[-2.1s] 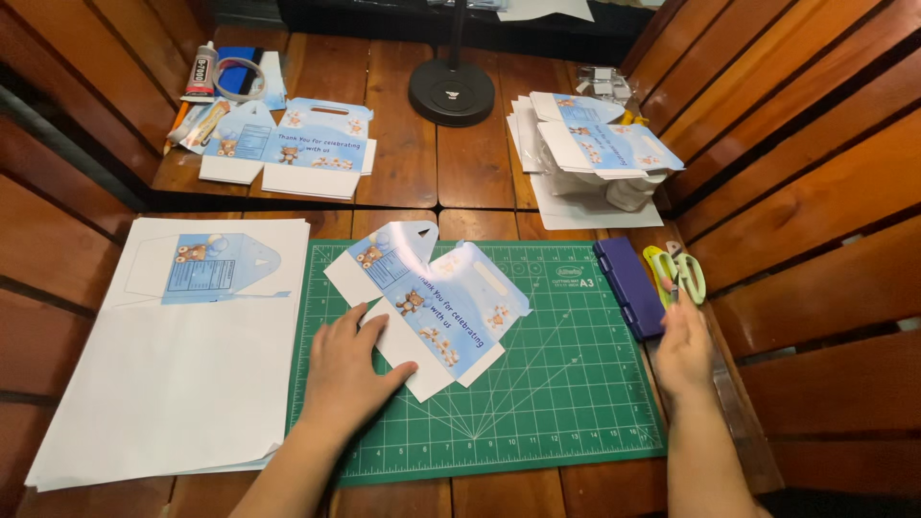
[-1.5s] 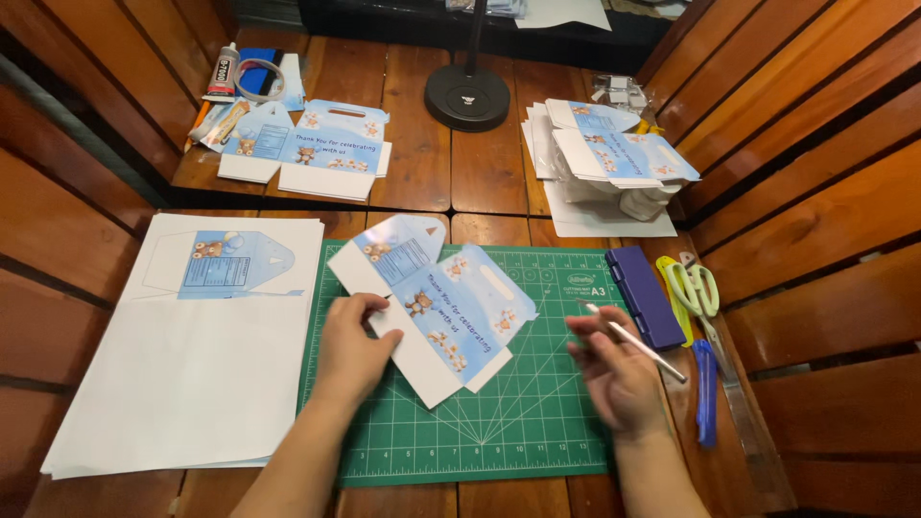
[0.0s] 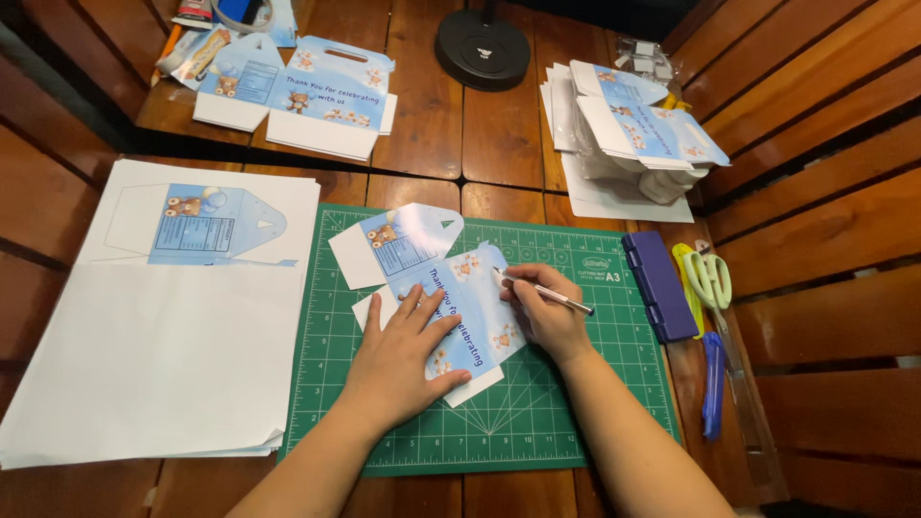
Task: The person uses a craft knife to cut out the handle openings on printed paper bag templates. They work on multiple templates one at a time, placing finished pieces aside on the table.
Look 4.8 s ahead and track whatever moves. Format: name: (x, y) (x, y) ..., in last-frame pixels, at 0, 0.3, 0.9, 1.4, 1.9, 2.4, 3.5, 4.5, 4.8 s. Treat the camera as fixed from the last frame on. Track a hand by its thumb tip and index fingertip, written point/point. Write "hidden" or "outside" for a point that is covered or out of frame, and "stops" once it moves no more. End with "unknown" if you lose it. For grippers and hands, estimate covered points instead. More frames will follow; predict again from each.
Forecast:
silver craft knife: (544, 291) (546, 301) (548, 301) (540, 308) (537, 311) stops
right hand: (515, 283)/(506, 271) (515, 292)/(510, 284) (518, 286)/(514, 283) (515, 294)/(508, 286) (513, 297)/(509, 289) (514, 297)/(508, 290) (511, 296)/(508, 295) stops

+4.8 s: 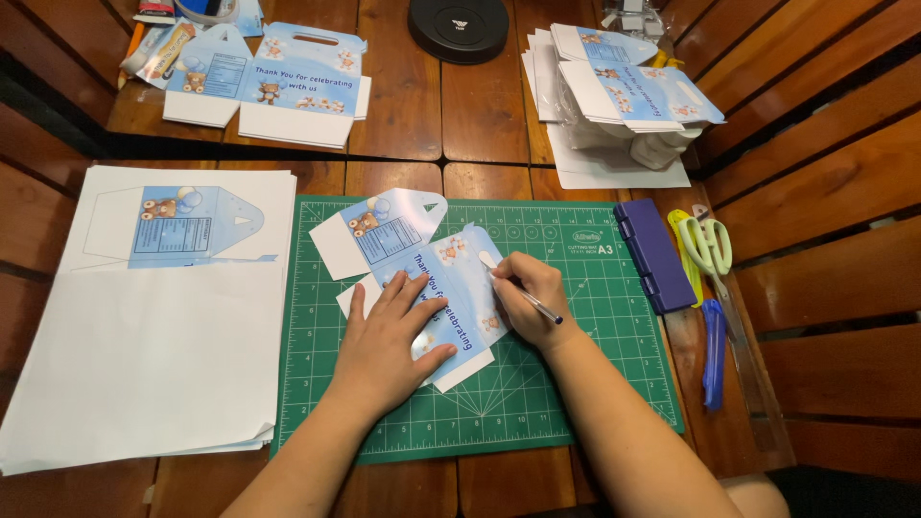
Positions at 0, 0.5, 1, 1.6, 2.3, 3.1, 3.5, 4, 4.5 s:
silver craft knife: (527, 296) (528, 297) (527, 296) (527, 301) (531, 304) (537, 311) (542, 315) (544, 321) (545, 323)
left hand: (453, 346)/(444, 302) (453, 346)/(444, 302) (452, 350)/(443, 304) (476, 349)/(467, 292) stops
right hand: (501, 280)/(497, 280) (501, 281)/(497, 282) (502, 283)/(500, 282) (501, 285)/(498, 285) (504, 285)/(502, 290) (510, 292)/(506, 296) (514, 299)/(511, 301) (515, 305)/(511, 306) (517, 308)/(514, 308)

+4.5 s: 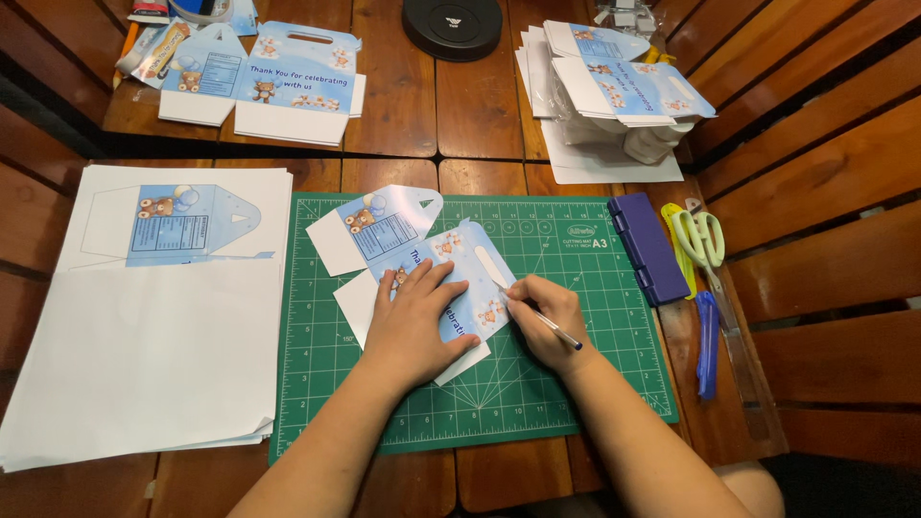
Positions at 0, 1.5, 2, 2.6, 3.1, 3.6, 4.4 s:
silver craft knife: (541, 317) (548, 326) (570, 309) (564, 251) (540, 273) (533, 278) (531, 281)
right hand: (514, 301)/(510, 302) (519, 309)/(519, 313) (532, 297)/(531, 291) (528, 243)/(527, 236) (512, 264)/(505, 257) (508, 265)/(502, 259) (506, 267)/(501, 264)

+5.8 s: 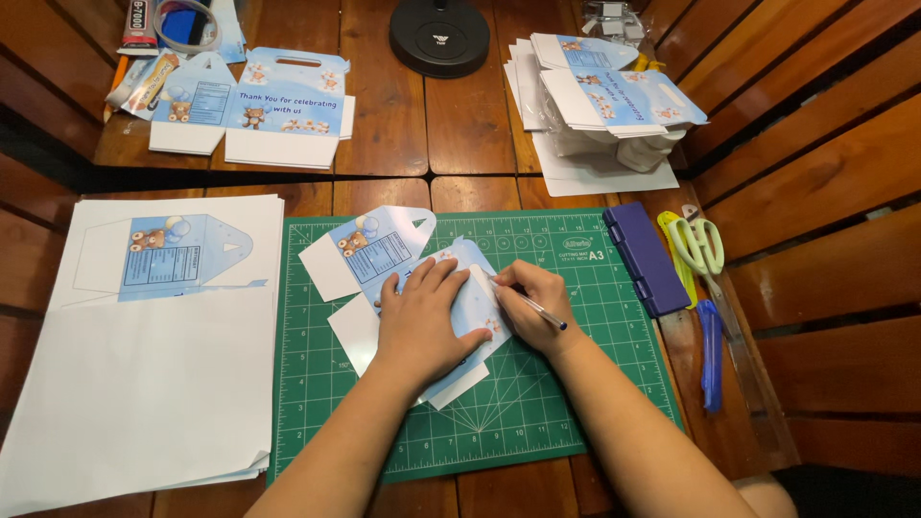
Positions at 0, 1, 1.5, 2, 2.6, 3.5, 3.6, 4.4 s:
silver craft knife: (528, 302) (531, 309) (535, 310) (536, 314) (537, 317) (544, 324) (543, 324) (548, 331)
right hand: (501, 289)/(498, 287) (505, 293)/(501, 292) (507, 295)/(505, 296) (508, 298)/(506, 299) (510, 299)/(507, 302) (517, 306)/(513, 309) (516, 308)/(513, 310) (519, 314)/(517, 315)

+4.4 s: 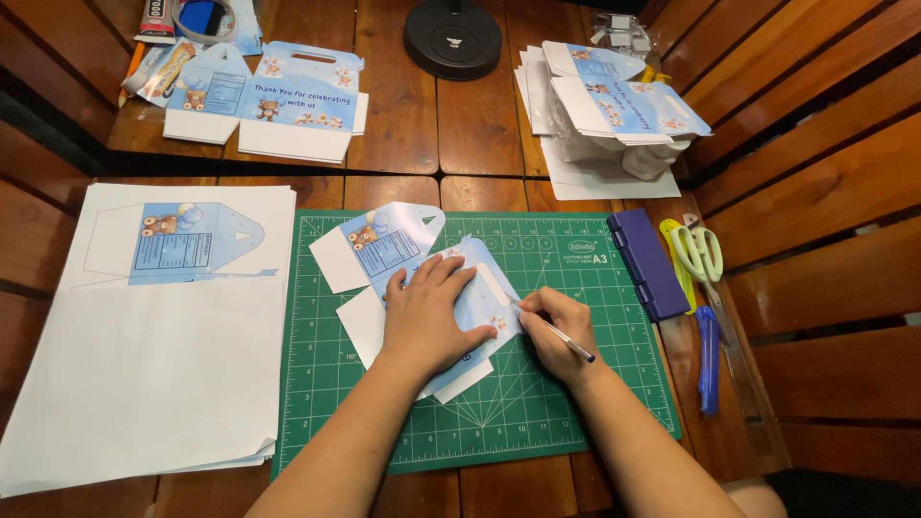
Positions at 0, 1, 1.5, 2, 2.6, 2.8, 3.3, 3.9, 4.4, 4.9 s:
blue printed paper bag template: (416, 292) (416, 291) (416, 291) (422, 292) (421, 255) (414, 253) (434, 269) (427, 265) stops
silver craft knife: (553, 331) (555, 335) (556, 337) (579, 323) (601, 306) (597, 309) (562, 334) (532, 363) stops
left hand: (492, 331)/(473, 272) (494, 332)/(474, 272) (493, 331)/(473, 271) (494, 339)/(468, 275) (421, 345)/(440, 299) (441, 345)/(431, 295) (458, 349)/(448, 307) stops
right hand: (525, 313)/(523, 314) (528, 319)/(529, 322) (530, 320)/(530, 325) (543, 308)/(544, 308) (574, 298)/(578, 295) (568, 300)/(571, 296) (521, 326)/(522, 320) (500, 342)/(501, 338) stops

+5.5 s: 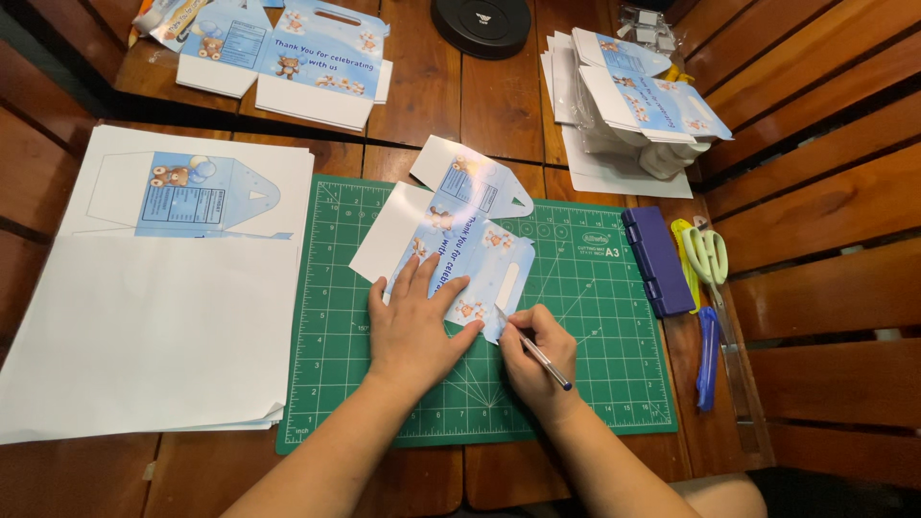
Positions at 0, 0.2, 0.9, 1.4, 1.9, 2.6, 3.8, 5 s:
silver craft knife: (534, 348) (531, 350) (529, 351) (534, 348) (539, 347) (542, 345) (557, 329) (576, 309)
left hand: (477, 322)/(463, 283) (479, 324)/(464, 283) (481, 323)/(465, 283) (480, 322)/(466, 283) (480, 322)/(466, 283) (480, 322)/(465, 283) (478, 323)/(464, 284) (502, 341)/(478, 280)
right hand: (511, 327)/(512, 324) (508, 328)/(510, 325) (510, 327)/(508, 328) (513, 326)/(513, 328) (515, 327)/(516, 329) (518, 328)/(518, 332) (524, 322)/(525, 323) (535, 311)/(536, 308)

